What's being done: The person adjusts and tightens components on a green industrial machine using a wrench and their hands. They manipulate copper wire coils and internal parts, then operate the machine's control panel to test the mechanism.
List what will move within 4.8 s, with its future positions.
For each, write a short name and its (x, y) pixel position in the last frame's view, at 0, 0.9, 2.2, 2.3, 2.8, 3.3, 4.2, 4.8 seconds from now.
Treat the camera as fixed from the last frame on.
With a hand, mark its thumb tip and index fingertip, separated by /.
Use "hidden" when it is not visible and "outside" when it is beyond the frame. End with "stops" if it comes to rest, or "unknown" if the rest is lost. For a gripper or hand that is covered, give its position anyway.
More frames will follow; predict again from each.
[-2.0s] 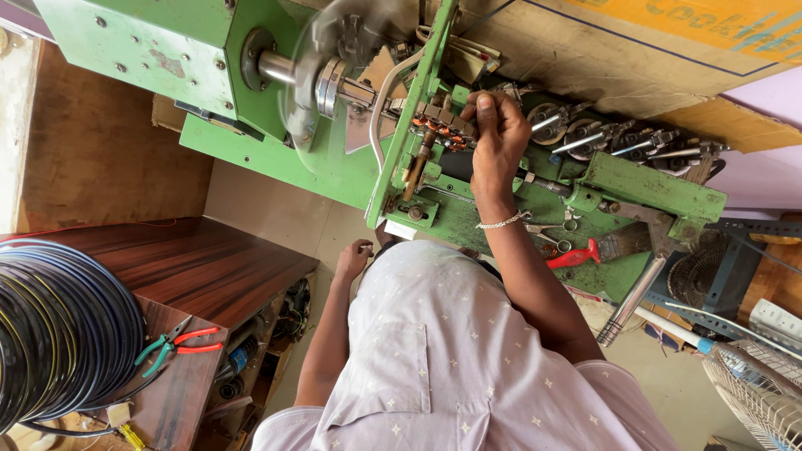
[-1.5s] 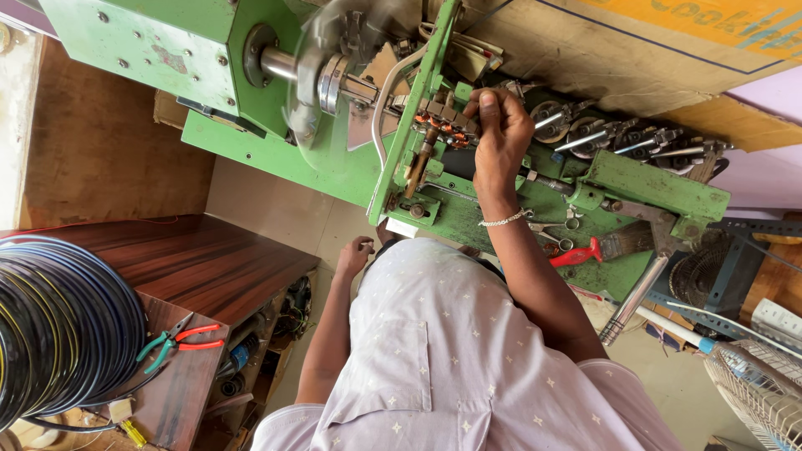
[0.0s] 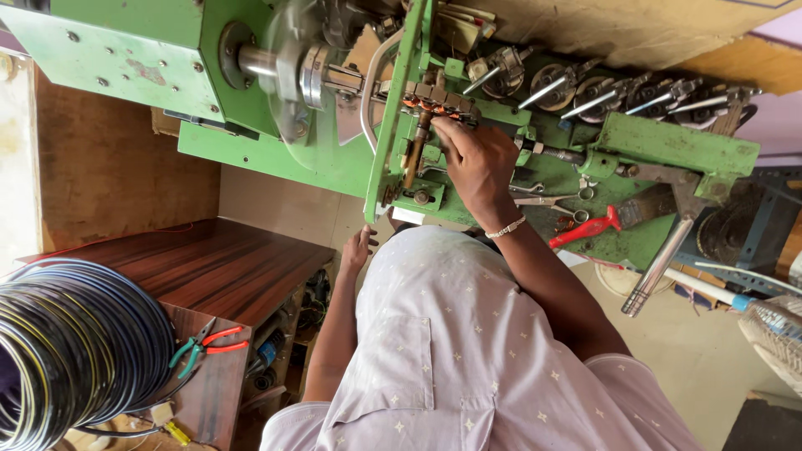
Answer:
copper-wound stator: (439, 106) (435, 107) (430, 97) (424, 100) (426, 104) (412, 110) (456, 137) (453, 131)
left hand: (369, 223)/(375, 231) (380, 230)/(378, 235) (385, 233)/(385, 231) (386, 233)/(385, 230) (387, 231)/(386, 228) (388, 226)/(389, 221) (279, 194)/(287, 180) (295, 231)/(293, 226)
right hand: (436, 129)/(437, 119) (444, 141)/(441, 132) (428, 137)/(426, 127) (423, 137)/(422, 129) (431, 138)/(430, 132) (445, 144)/(438, 132) (458, 153)/(449, 145) (453, 155)/(443, 145)

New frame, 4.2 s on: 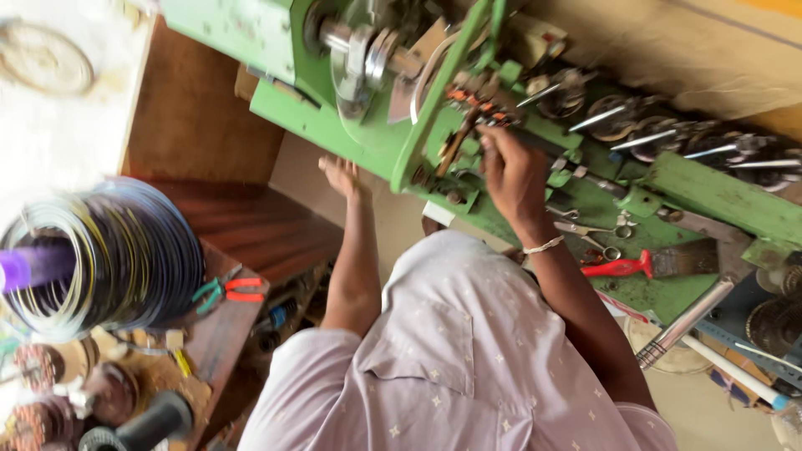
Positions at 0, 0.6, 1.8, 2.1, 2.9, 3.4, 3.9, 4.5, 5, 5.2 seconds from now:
thin copper wire: hidden hidden hidden hidden hidden (344, 165) (371, 166) (354, 162) (365, 159) (370, 158)
copper-wound stator: (480, 103) (480, 102) (496, 97) (470, 103) (435, 81) (428, 68) (428, 68) hidden hidden hidden
left hand: (313, 157)/(324, 149) (318, 195)/(318, 192) (394, 248)/(398, 245) (363, 201)/(369, 197) (375, 142)/(380, 136) (403, 149)/(412, 148) (409, 146)/(424, 145) (384, 206)/(402, 214) (387, 200)/(403, 204) (392, 181)/(405, 182)
right hand: (483, 136)/(477, 128) (478, 141)/(471, 129) (493, 149)/(490, 121) (488, 145)/(486, 119) (499, 181)/(511, 170) (552, 193)/(556, 184) (473, 183)/(472, 177) (405, 152)/(411, 138) (405, 160)/(405, 161) (392, 174)/(391, 175)

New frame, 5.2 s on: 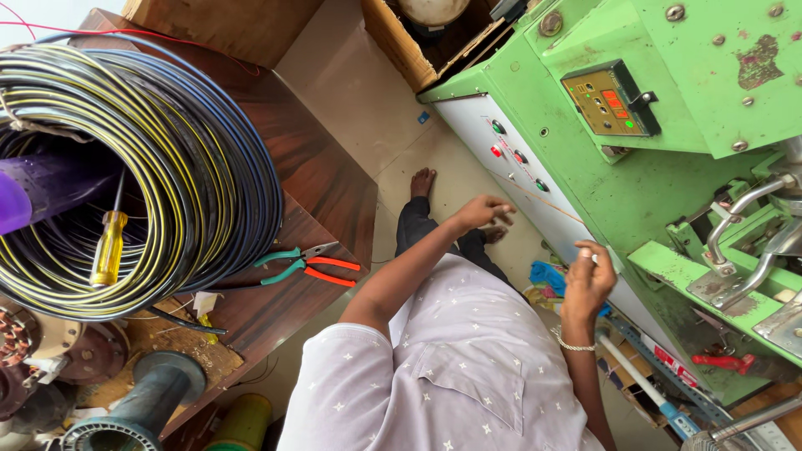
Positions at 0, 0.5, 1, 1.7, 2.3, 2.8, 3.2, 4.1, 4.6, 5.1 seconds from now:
thin copper wire: (554, 208) (559, 204) (555, 196) (557, 207) (539, 201) (552, 215) (549, 213) (549, 209) (543, 210) (538, 210)
left hand: (513, 206)/(519, 209) (614, 254)/(620, 249) (554, 247)/(561, 252) (456, 227)/(465, 218) (572, 241)/(583, 230) (566, 263)/(589, 253) (487, 254)/(493, 254) (550, 275)/(557, 274) (443, 251)/(446, 249) (498, 236)/(506, 225)
right hand: (583, 249)/(576, 245) (535, 248)/(539, 237) (525, 239)/(527, 238) (695, 280)/(679, 274) (580, 242)/(579, 237) (570, 253)/(573, 239) (675, 279)/(672, 262) (549, 261)/(551, 244) (671, 277)/(661, 260) (582, 277)/(572, 271)

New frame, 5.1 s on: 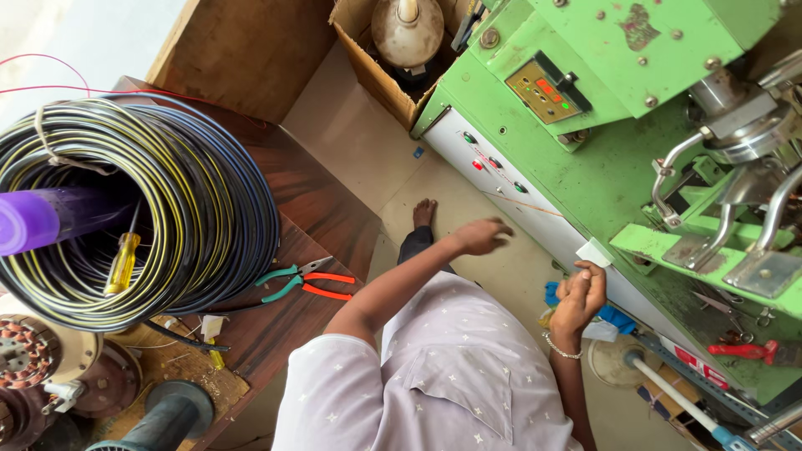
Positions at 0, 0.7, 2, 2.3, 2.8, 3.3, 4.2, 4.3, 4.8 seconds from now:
thin copper wire: (536, 208) (527, 203) (564, 329) (573, 324) (562, 359) (561, 376) (544, 435) outside (530, 442)
left hand: (507, 244)/(514, 234) (559, 264)/(570, 269) (516, 290)/(552, 299) (557, 340)/(609, 336) (577, 426)/(570, 433) (552, 363)/(565, 368) outside outside outside
right hand: (587, 269)/(577, 264) (537, 281)/(531, 276) (579, 339)/(573, 333) (577, 336)/(573, 334) (568, 365)/(566, 360) (559, 378)/(556, 377) (521, 423)/(515, 419) outside (522, 433)/(510, 425)

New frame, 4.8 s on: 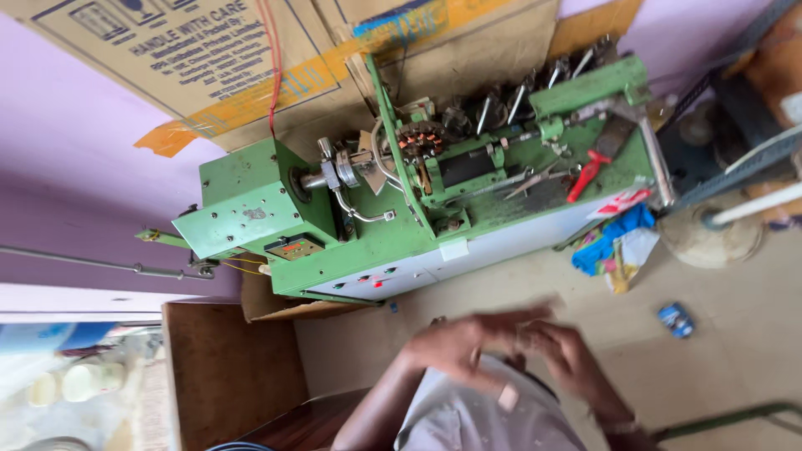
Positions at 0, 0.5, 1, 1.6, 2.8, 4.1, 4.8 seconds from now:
thin copper wire: (519, 331) (562, 320) (566, 302) (518, 330) (560, 292) (560, 281) (551, 252)
left hand: (503, 408)/(543, 364) (535, 350)/(556, 312) (539, 367)/(570, 321) (512, 341)/(535, 302) (526, 341)/(559, 318) (567, 302)/(563, 294) (546, 238)/(541, 233)
right hand: (541, 333)/(539, 339) (578, 314)/(568, 318) (582, 303)/(578, 305) (541, 327)/(538, 322) (571, 292)/(564, 294) (579, 284)/(575, 283) (557, 251)/(560, 249)

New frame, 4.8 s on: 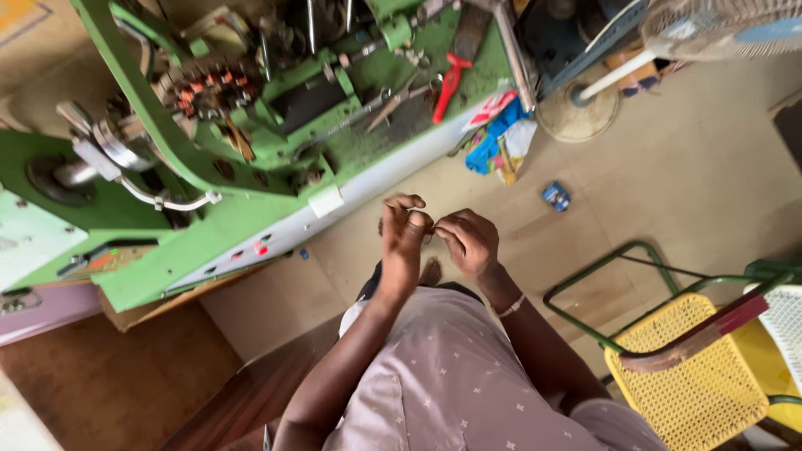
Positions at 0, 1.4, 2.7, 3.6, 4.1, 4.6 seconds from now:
steel lever handle: (515, 60) outside outside stops
thin copper wire: (430, 225) (365, 102) (371, 126) (490, 69) (448, 122) (456, 128)
left hand: (419, 214)/(415, 204) (364, 106)/(363, 98) (361, 125)/(364, 126) (510, 79)/(502, 72) (444, 125)/(444, 119) (451, 143)/(454, 124)
right hand: (439, 219)/(440, 217) outside (494, 12)/(487, 11) (484, 41)/(474, 26) (489, 63)/(480, 56) (460, 83)/(439, 81)

